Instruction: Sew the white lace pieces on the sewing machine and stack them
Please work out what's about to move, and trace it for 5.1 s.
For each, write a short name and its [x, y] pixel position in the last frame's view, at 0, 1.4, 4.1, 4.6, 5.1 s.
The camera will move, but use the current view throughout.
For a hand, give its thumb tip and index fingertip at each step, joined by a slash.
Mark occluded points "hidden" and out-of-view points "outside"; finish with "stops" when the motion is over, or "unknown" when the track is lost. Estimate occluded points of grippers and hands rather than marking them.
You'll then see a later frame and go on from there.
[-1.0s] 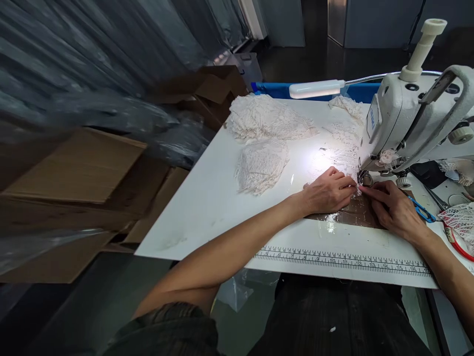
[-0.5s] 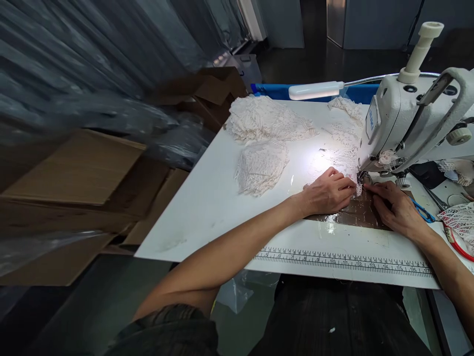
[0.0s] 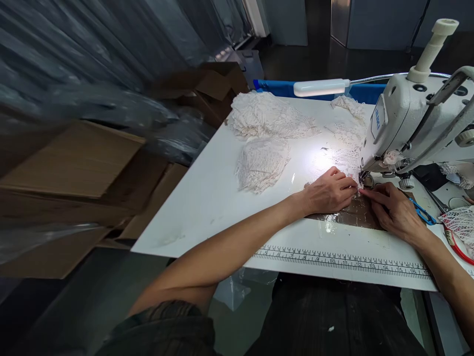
white lace piece: hidden hidden [304, 207] [320, 212] [345, 240]
left hand: [353, 193]/[353, 193] [354, 194]/[354, 182] [305, 178]/[302, 177] [330, 195]/[326, 195] [362, 222]/[365, 212]
right hand: [374, 200]/[359, 190] [381, 187]/[374, 195] unknown

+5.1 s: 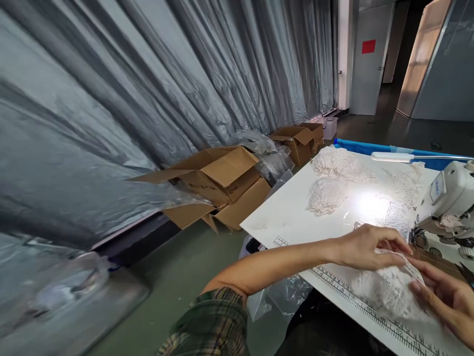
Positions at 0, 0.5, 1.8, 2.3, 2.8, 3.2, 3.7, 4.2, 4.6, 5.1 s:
white lace piece: [393, 287] [391, 260] [392, 249] [400, 249] [399, 250] [391, 250] [387, 250] stops
left hand: [414, 272]/[419, 265] [396, 238]/[398, 237] [412, 234]/[401, 227] [407, 266]/[399, 256] [405, 244]/[396, 247] [403, 264]/[400, 260] [399, 260]/[394, 261] [403, 260]/[399, 262] [401, 262]/[397, 265] [402, 266]/[396, 267]
right hand: [411, 288]/[395, 261] [439, 258]/[430, 254] [401, 324]/[396, 340] [447, 277]/[430, 271] [434, 268]/[418, 265] [423, 283]/[402, 272] [422, 284]/[401, 271] [426, 267]/[406, 253] [420, 266]/[406, 253] [425, 272]/[406, 253]

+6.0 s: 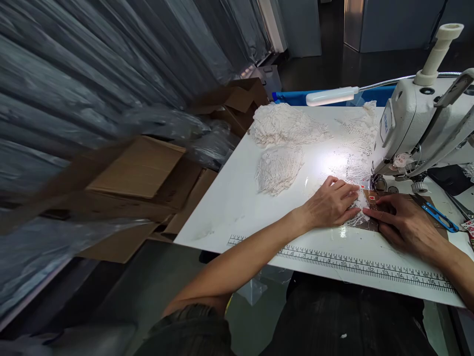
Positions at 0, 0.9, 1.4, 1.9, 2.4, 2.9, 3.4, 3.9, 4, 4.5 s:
white lace piece: [352, 206] [353, 196] [353, 191] [353, 190] [351, 191] [349, 186] [349, 181] [350, 174] [350, 173] [351, 170]
left hand: [361, 209]/[355, 198] [367, 202]/[365, 189] [365, 195]/[369, 186] [364, 195]/[369, 188] [364, 196]/[370, 188] [368, 198]/[363, 197] [364, 196]/[366, 194] [369, 191]/[367, 187] [368, 190]/[366, 186] [367, 180]/[365, 185]
right hand: [380, 219]/[364, 212] [381, 212]/[366, 204] [380, 209]/[365, 200] [380, 209]/[366, 200] [379, 209]/[366, 200] [379, 210]/[368, 202] [379, 207]/[368, 197] [385, 198]/[374, 186] [390, 197]/[381, 185] [383, 202]/[377, 194]

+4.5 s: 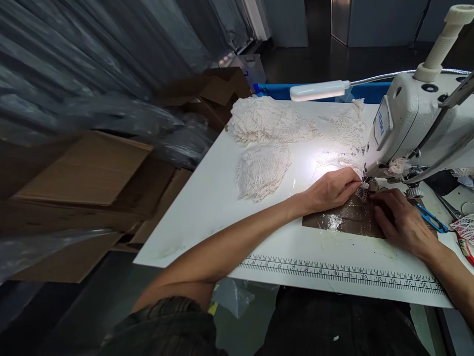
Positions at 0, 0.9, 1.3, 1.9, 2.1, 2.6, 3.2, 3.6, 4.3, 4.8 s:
white lace piece: [343, 173] [347, 178] [347, 178] [347, 178] [348, 178] [345, 175] [341, 168] [336, 168] [337, 169] [341, 186]
blue thread snips: [430, 218] [430, 218] [430, 218] [430, 218] [430, 218] [401, 202] [371, 187] [364, 186] [363, 187] hidden
left hand: [360, 184]/[358, 189] [359, 194]/[357, 198] [361, 197]/[359, 200] [361, 197]/[357, 201] [361, 197]/[359, 201] [363, 195]/[362, 191] [360, 188]/[360, 174] [356, 187]/[360, 168] [353, 189]/[360, 167] [359, 197]/[363, 187]
right hand: [377, 207]/[370, 198] [374, 214]/[361, 205] [378, 207]/[365, 202] [378, 206]/[362, 198] [382, 203]/[366, 197] [418, 203]/[414, 206] [372, 188]/[374, 195] [364, 187]/[369, 192] [359, 188]/[366, 192] [358, 246]/[354, 242]

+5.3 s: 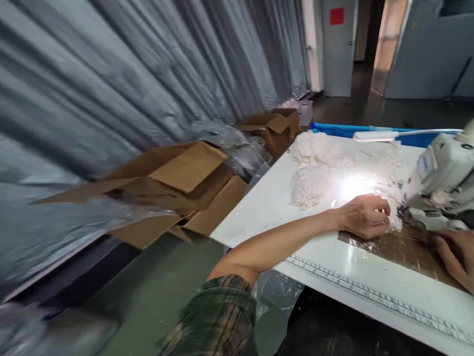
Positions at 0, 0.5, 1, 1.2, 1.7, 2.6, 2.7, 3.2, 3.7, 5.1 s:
white lace piece: [379, 209] [385, 207] [386, 206] [387, 205] [387, 206] [384, 207] [384, 206] [381, 206] [381, 203] [368, 204]
left hand: [388, 228]/[384, 226] [394, 226]/[389, 226] [397, 226]/[394, 228] [401, 227]/[397, 219] [400, 231]/[388, 229] [392, 229]/[393, 226] [393, 231]/[393, 226] [392, 232]/[391, 222] [392, 233]/[393, 214] [372, 194]/[362, 191]
right hand: [439, 242]/[437, 240] [417, 228]/[408, 226] [415, 235]/[398, 225] [414, 235]/[397, 226] [416, 234]/[398, 225] [411, 236]/[398, 226] [411, 235]/[397, 225] [409, 234]/[396, 220] unknown

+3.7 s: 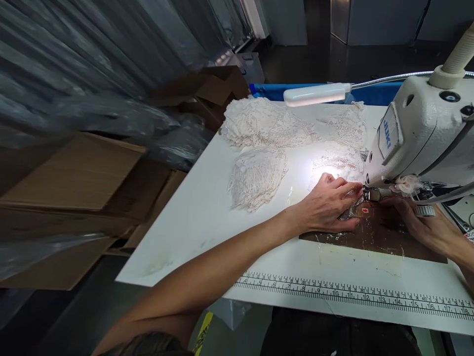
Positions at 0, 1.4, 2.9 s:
white lace piece: [345, 186] [330, 189] [330, 187]
left hand: [359, 219]/[360, 195] [334, 177]/[322, 175] [330, 163]/[332, 152]

